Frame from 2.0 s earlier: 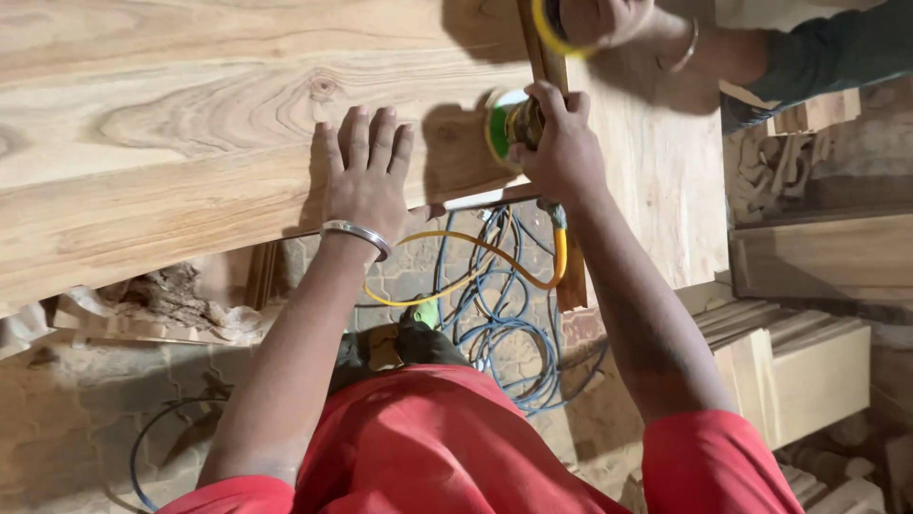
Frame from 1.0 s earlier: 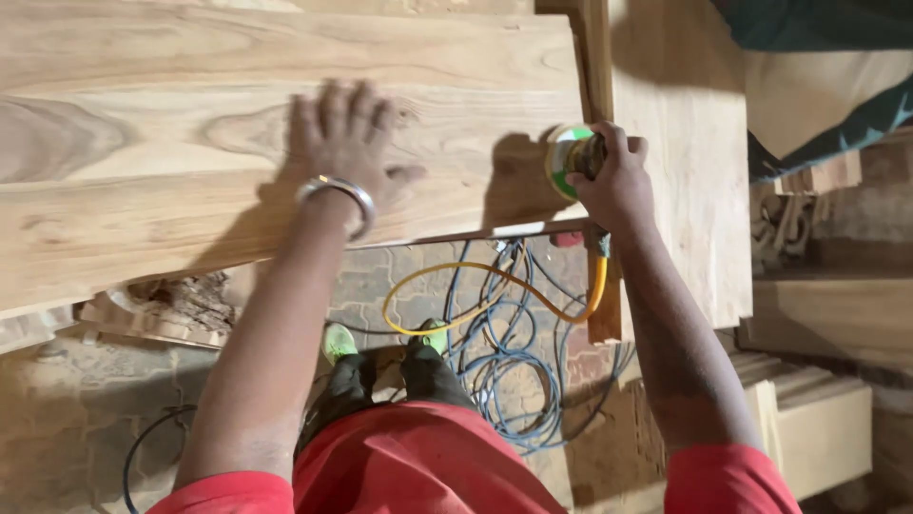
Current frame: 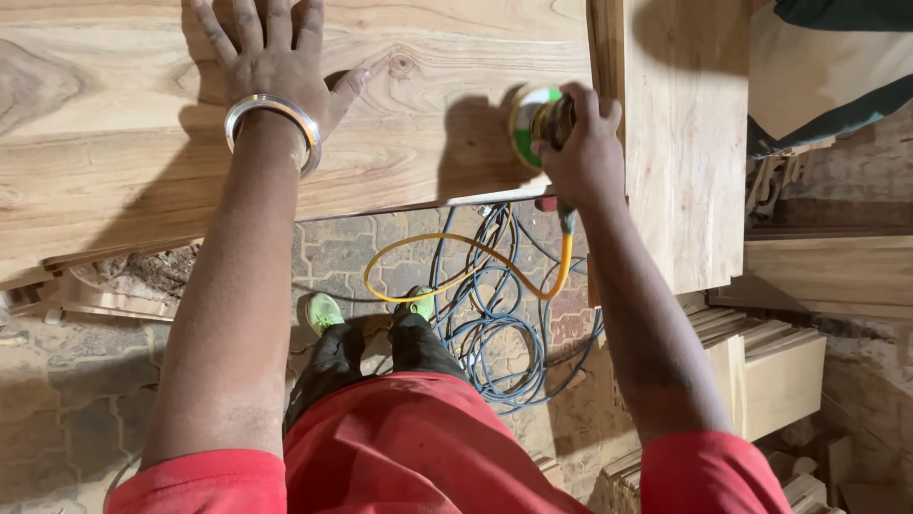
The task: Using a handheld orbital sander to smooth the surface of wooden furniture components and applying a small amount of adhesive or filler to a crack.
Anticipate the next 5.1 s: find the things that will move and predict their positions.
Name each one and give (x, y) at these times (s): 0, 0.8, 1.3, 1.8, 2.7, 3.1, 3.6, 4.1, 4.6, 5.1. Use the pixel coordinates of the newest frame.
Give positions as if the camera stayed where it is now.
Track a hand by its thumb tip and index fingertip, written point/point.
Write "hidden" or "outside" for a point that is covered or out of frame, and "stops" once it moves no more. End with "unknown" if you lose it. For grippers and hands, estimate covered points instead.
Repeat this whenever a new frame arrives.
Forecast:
green and gold orbital sander with yellow hose: (544, 124) (578, 118) (561, 116) (486, 110) (496, 114) (469, 41) (506, 52) (559, 78) outside outside
left hand: (364, 65)/outside (354, 63)/outside (351, 54)/(294, 11) (355, 47)/(311, 39) unknown
right hand: (538, 149)/(568, 87) (572, 140)/(607, 80) (558, 138)/(589, 77) (483, 133)/(507, 66) (490, 134)/(511, 69) (469, 65)/outside (497, 76)/(532, 1) (546, 94)/(582, 35) outside outside

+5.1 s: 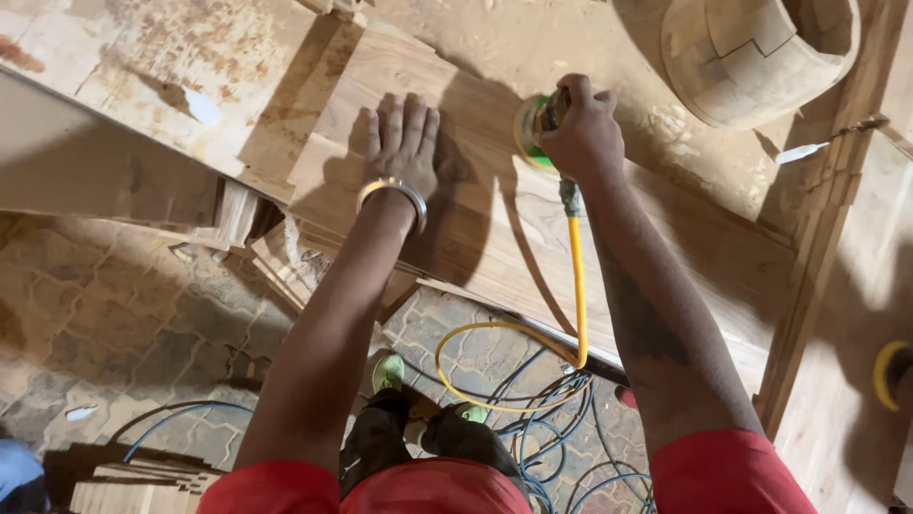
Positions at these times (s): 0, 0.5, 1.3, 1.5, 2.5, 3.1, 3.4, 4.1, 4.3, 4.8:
green and gold orbital sander with yellow hose: (548, 127) (480, 121) (675, 337) (635, 353) (650, 339) (614, 334) (553, 243) (628, 382) (702, 378) (728, 412)
left hand: (448, 157)/(432, 108) (440, 216)/(419, 166) (472, 233)/(456, 177) (504, 233)/(496, 180) (481, 235)/(475, 176) (493, 270)/(486, 209) (454, 299)/(443, 238) (483, 274)/(486, 218) (541, 269)/(547, 213) (625, 243)/(624, 188)
right hand: (545, 141)/(565, 86) (476, 124)/(491, 79) (662, 354)/(703, 312) (625, 372)/(664, 329) (634, 354)/(676, 313) (603, 348)/(639, 306) (535, 248)/(563, 209) (613, 402)/(650, 360) (683, 387)/(726, 360) (706, 417)/(755, 401)

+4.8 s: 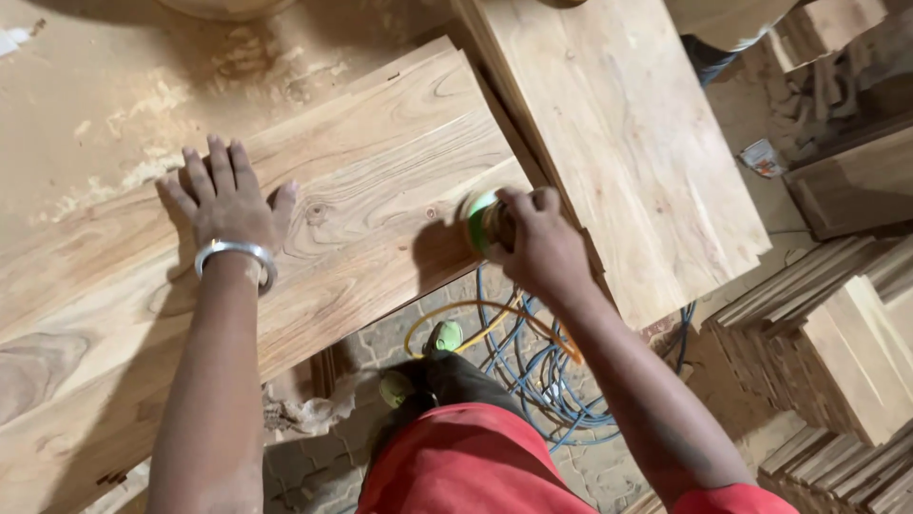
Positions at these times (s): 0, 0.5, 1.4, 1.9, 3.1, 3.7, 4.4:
green and gold orbital sander with yellow hose: (492, 223) (437, 90) (453, 180) (466, 220) (386, 362) (453, 360) (530, 325)
long wooden panel with swirled grain: (193, 286) (193, 286) (218, 300) (224, 312) (277, 271) (338, 277) (321, 313)
left hand: (291, 185)/(236, 144) (300, 173)/(247, 143) (277, 169)/(247, 154) (277, 175)/(242, 155) (303, 171)/(254, 133) (388, 150)/(340, 110) (383, 196)/(331, 164)
right hand: (482, 245)/(500, 190) (437, 104)/(435, 49) (452, 201)/(450, 140) (466, 242)/(471, 182) (389, 395)/(407, 364) (416, 379)/(477, 360) (501, 345)/(551, 318)

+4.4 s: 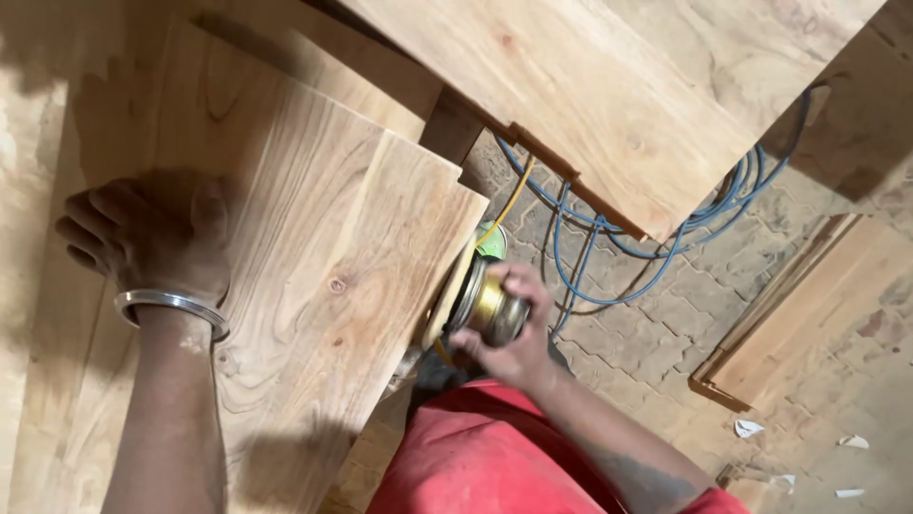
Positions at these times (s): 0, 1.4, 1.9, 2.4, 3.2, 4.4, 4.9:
green and gold orbital sander with yellow hose: (482, 301) (335, 398) (406, 283) (447, 210) (448, 261) (388, 184) (372, 397)
long wooden panel with swirled grain: (228, 378) (215, 318) (201, 278) (207, 247) (225, 281) (203, 250) (228, 257)
left hand: (212, 198)/(116, 197) (186, 156)/(116, 146) (191, 186)/(76, 146) (196, 189)/(135, 155) (199, 227)/(128, 178) (200, 240)/(128, 181) (197, 186)/(96, 156)
right hand: (450, 340)/(507, 285) (344, 434)/(330, 415) (385, 321)/(443, 256) (414, 271)/(481, 209) (412, 296)/(478, 256) (411, 253)/(406, 194) (365, 417)/(397, 383)

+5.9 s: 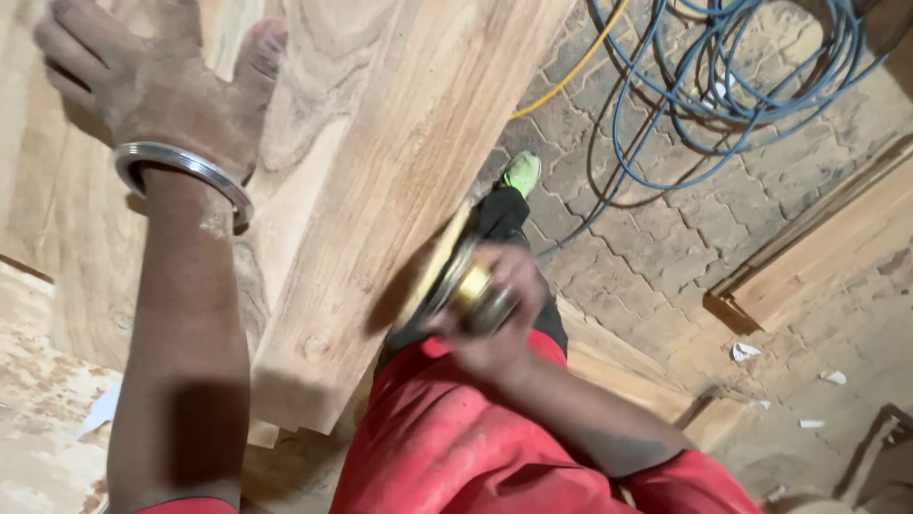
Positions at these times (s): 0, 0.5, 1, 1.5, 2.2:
green and gold orbital sander with yellow hose: (464, 286) (461, 281) (589, 86) (416, 219) (427, 270)
long wooden panel with swirled grain: (314, 64) (310, 68) (279, 86) (264, 92) (251, 78)
left hand: (283, 44)/outside (279, 53)/outside (242, 38)/(160, 18) (230, 50)/outside (223, 63)/outside
right hand: (439, 306)/(521, 265) (441, 312)/(506, 266) (509, 153)/(621, 88) (434, 262)/(415, 237) (421, 319)/(463, 279)

